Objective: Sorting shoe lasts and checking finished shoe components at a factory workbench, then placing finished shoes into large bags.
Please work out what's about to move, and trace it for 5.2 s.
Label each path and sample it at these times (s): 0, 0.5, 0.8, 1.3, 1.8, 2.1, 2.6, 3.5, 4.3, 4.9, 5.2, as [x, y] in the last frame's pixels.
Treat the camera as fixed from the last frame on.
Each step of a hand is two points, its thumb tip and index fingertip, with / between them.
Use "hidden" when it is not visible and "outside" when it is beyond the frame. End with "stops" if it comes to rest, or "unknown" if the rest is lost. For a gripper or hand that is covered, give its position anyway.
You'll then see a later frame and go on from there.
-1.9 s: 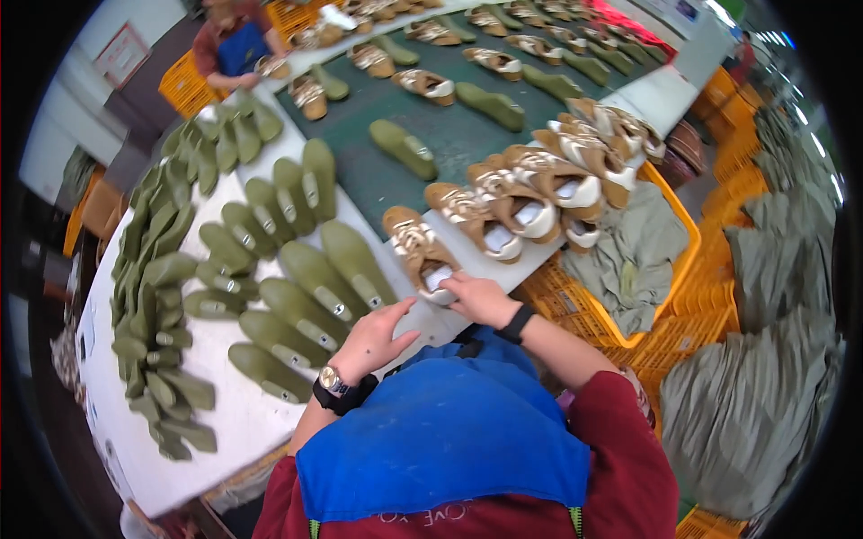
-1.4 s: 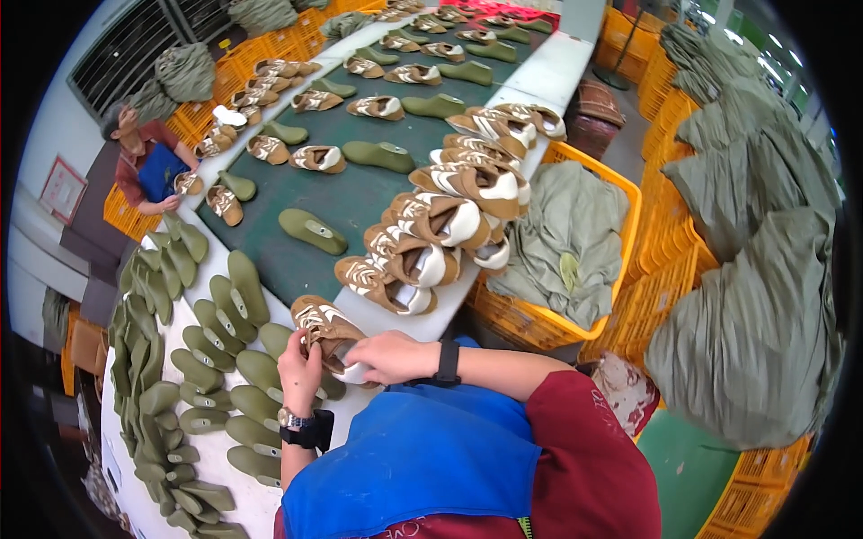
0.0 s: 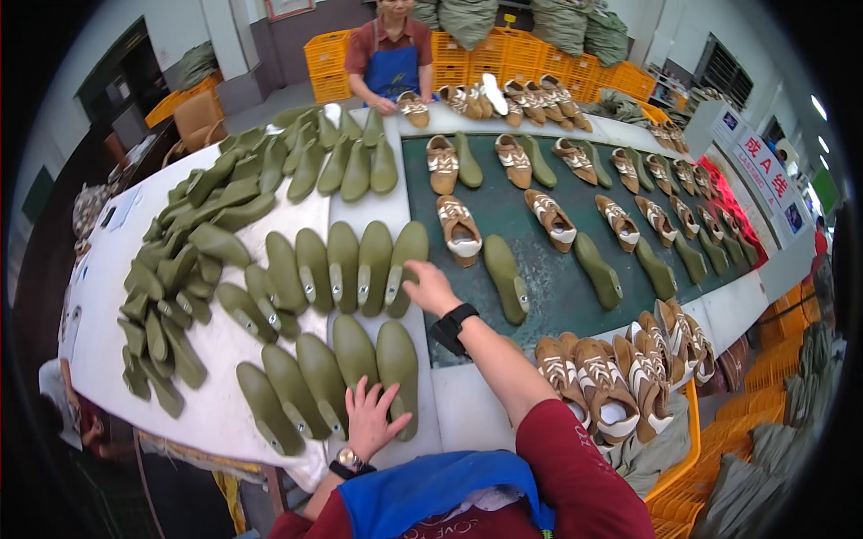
green shoe last: [398, 371] [401, 366] [413, 380] [412, 378] [434, 391] [449, 398] [460, 385] stops
green shoe last: [356, 357] [363, 355] [372, 370] [373, 366] [394, 384] [408, 390] [421, 386] stops
green shoe last: [324, 383] [324, 383] [324, 383] [323, 362] [356, 379] [372, 395] [380, 391] stops
green shoe last: [294, 391] [294, 391] [294, 391] [292, 377] [315, 387] [328, 380] [346, 393] stops
green shoe last: [268, 407] [268, 407] [268, 407] [268, 407] [268, 407] [268, 407] [303, 391] [319, 406] stops
green shoe last: [185, 356] [185, 356] [185, 356] [185, 356] [185, 356] [185, 356] [185, 356] [188, 355] [291, 420] stops
green shoe last: hidden hidden hidden hidden hidden hidden hidden [175, 268] [174, 268] [214, 216] [300, 202]
left hand: [408, 418]/[395, 387] [376, 389]/[363, 360] [376, 399]/[366, 371] [349, 381]/[324, 366] [371, 400]/[356, 400] [363, 397]/[337, 385] [321, 419]/[304, 392] [215, 372]/[189, 362] [201, 284]/[192, 263] [232, 207]/[229, 205] [304, 201]/[300, 190]
right hand: [407, 284]/[406, 263] [375, 390]/[379, 362] [382, 398]/[387, 369] [371, 395]/[373, 359] [393, 401]/[391, 375] [405, 413]/[407, 384] [408, 412]/[411, 386] [420, 420]/[427, 390] [420, 429]/[426, 397] [413, 427]/[421, 392] [414, 427]/[420, 391]

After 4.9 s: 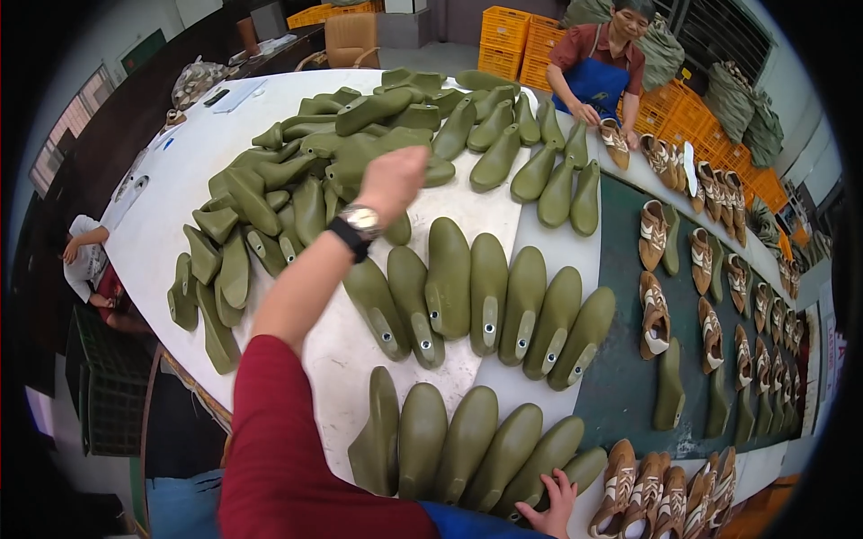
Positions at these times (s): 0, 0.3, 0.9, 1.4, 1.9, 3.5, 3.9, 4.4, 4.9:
green shoe last: [384, 166] [489, 195] [485, 202] stops
green shoe last: [394, 224] [394, 224] [407, 165] [544, 176] stops
green shoe last: hidden [342, 202] [342, 202] [342, 202] [343, 208] [573, 471] [634, 432] [614, 374] [617, 378]
left hand: [419, 168]/[418, 165] [500, 199]/[499, 182] [440, 179]/[440, 162] [418, 177]/[419, 171] [350, 236]/[334, 235] [519, 458]/[565, 455] [573, 474]/[615, 455] [417, 470]/[431, 443] [402, 471]/[406, 438]
right hand: [519, 505]/[546, 477] [519, 505]/[547, 476] [519, 505]/[546, 475] [519, 504]/[546, 474] [524, 497]/[549, 469] [545, 494]/[583, 462] [660, 443]/[656, 433] [616, 402]/[632, 383] [625, 405]/[633, 387]

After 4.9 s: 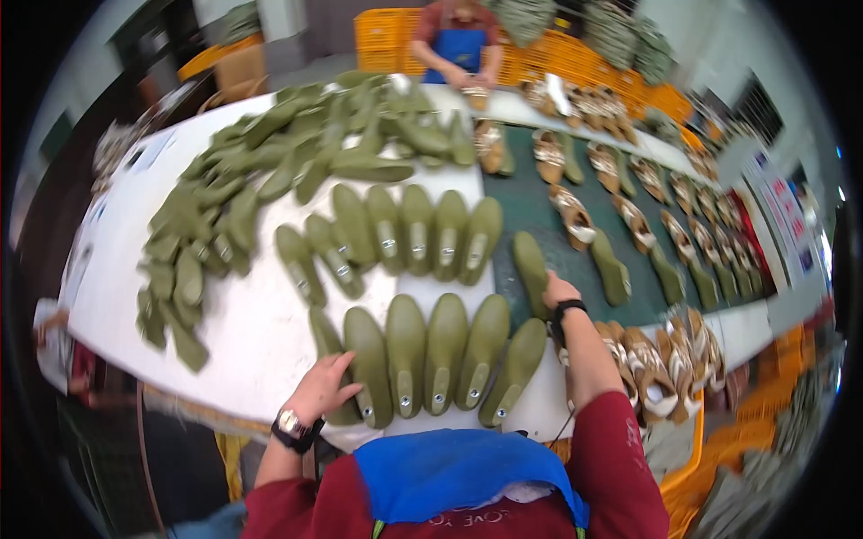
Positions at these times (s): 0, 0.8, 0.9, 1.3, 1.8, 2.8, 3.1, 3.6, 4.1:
brown sneaker with white laces: [583, 363] [583, 363] [583, 363] [583, 363] [583, 363] [583, 363] [583, 363] [583, 363] [559, 361]
green shoe last: [243, 218] [243, 218] [243, 218] [246, 215] [234, 300] [275, 343] stops
green shoe last: hidden [232, 245] [232, 245] [232, 245] [232, 245] [237, 250] [306, 343] stops
left hand: [358, 385]/[350, 353] [304, 298]/[287, 285] [272, 260]/[255, 257] [259, 245]/[253, 251] [197, 274]/[201, 279] [239, 269]/[226, 271] [280, 375]/[259, 364] [446, 417]/[457, 381] [539, 417]/[549, 380]
right hand: [548, 289]/[550, 273] [485, 384]/[501, 352] [486, 387]/[503, 354] [486, 391]/[503, 357] [487, 392]/[504, 355] [485, 386]/[500, 353] [482, 387]/[499, 352] [551, 403]/[564, 384] [560, 419]/[565, 406]

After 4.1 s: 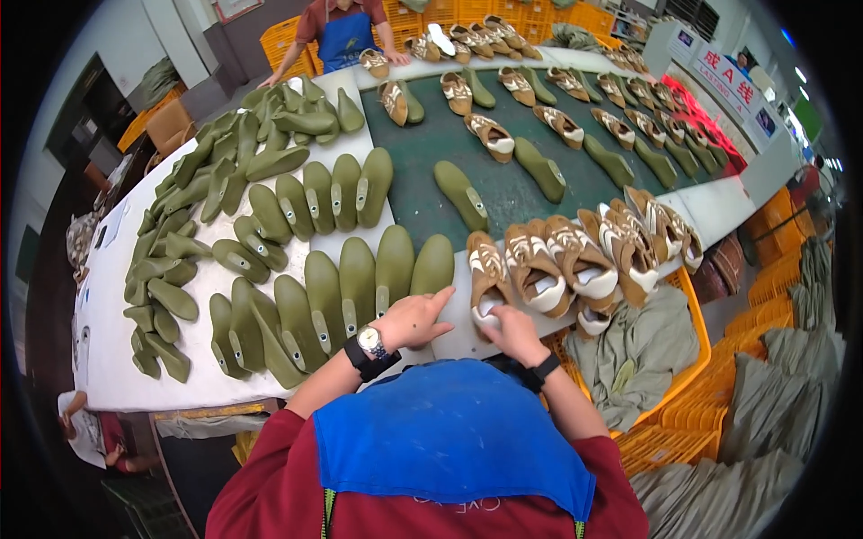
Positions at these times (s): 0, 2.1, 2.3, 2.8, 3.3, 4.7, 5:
brown sneaker with white laces: [488, 276] [435, 176] [427, 170] [423, 157] [434, 152] stops
left hand: [449, 326]/[450, 287] [409, 321]/[395, 288] [413, 322]/[399, 292] [406, 329]/[401, 298] [392, 326]/[388, 293] [380, 295]/[357, 279] [404, 320]/[377, 296]
right hand: [487, 328]/[491, 314] [437, 183]/[448, 166] [427, 179]/[435, 167] [446, 181]/[434, 163] [362, 244]/[350, 232] [446, 316]/[446, 297] [404, 315]/[410, 278]

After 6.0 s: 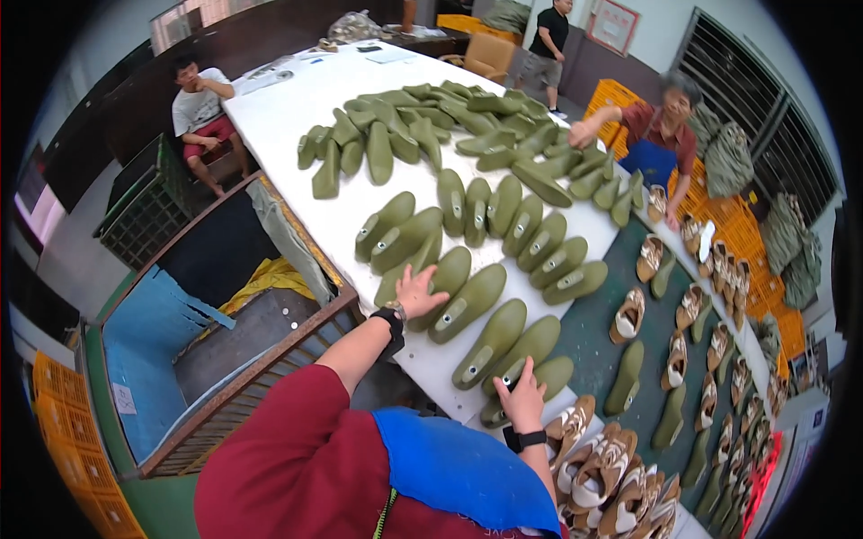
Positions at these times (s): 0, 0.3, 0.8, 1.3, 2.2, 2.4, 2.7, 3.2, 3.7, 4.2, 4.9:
green shoe last: [523, 353] [541, 364] stops
green shoe last: [468, 302] [475, 307] [504, 314] stops
green shoe last: [444, 282] [448, 288] [470, 301] stops
green shoe last: [405, 274] [405, 274] [409, 270] [444, 278] [441, 284] stops
green shoe last: [425, 139] [425, 139] [425, 139] [425, 139] [425, 139] [425, 139] [425, 135] [426, 129] [476, 122] [585, 341] [595, 322]
left hand: [445, 298]/[433, 267] [441, 303]/[439, 277] [432, 267]/[425, 254] [443, 304]/[446, 270] [434, 307]/[430, 278] [422, 221]/[430, 205] [437, 168]/[440, 167] [441, 154]/[442, 153] [437, 71]/[445, 74] [575, 275]/[582, 261] [465, 364]/[491, 345]
right hand: [498, 383]/[533, 359] [496, 382]/[534, 361] [501, 388]/[542, 372] [504, 389]/[543, 371] [505, 396]/[544, 375] [505, 399]/[545, 380] [502, 392]/[539, 394] [502, 389]/[533, 398] [514, 351]/[565, 332] [574, 388]/[561, 374] [590, 347]/[602, 337]

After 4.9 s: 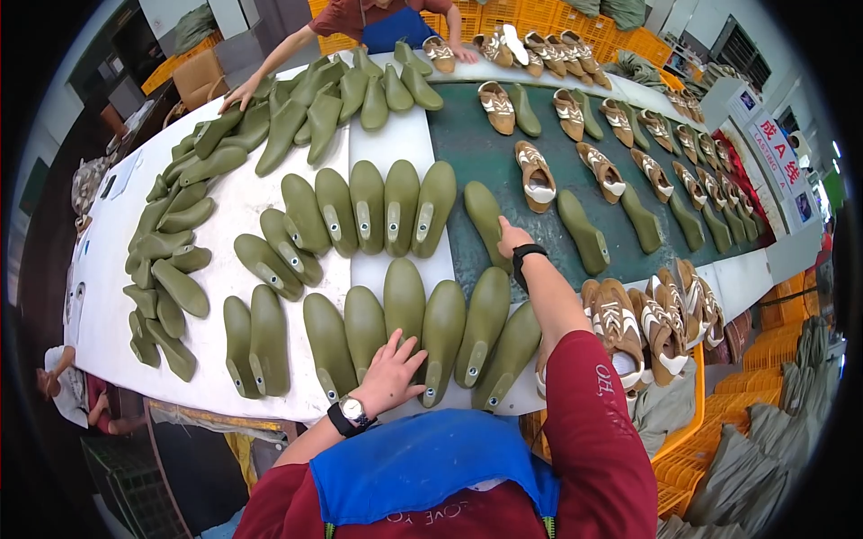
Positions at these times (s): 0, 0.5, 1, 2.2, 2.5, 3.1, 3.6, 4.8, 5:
brown sneaker with white laces: hidden hidden hidden [559, 356] [502, 321] [511, 350] [531, 354] [484, 332] [507, 318]
green shoe last: [485, 222] [479, 229] [492, 230] [514, 251] stops
left hand: [422, 390]/[423, 353] [468, 392]/[497, 354] [454, 403]/[492, 364] [474, 389]/[493, 341] [491, 369]/[489, 303] [486, 392]/[489, 327] [501, 383]/[515, 363] [477, 365]/[487, 344] [459, 370]/[468, 341]
right hand: [503, 243]/[504, 221] [496, 249]/[494, 234] [491, 256]/[496, 241] [557, 384]/[551, 373] [470, 421]/[474, 398] [514, 390]/[531, 367] [534, 391]/[536, 381] [494, 407]/[499, 387] [524, 363]/[530, 339]

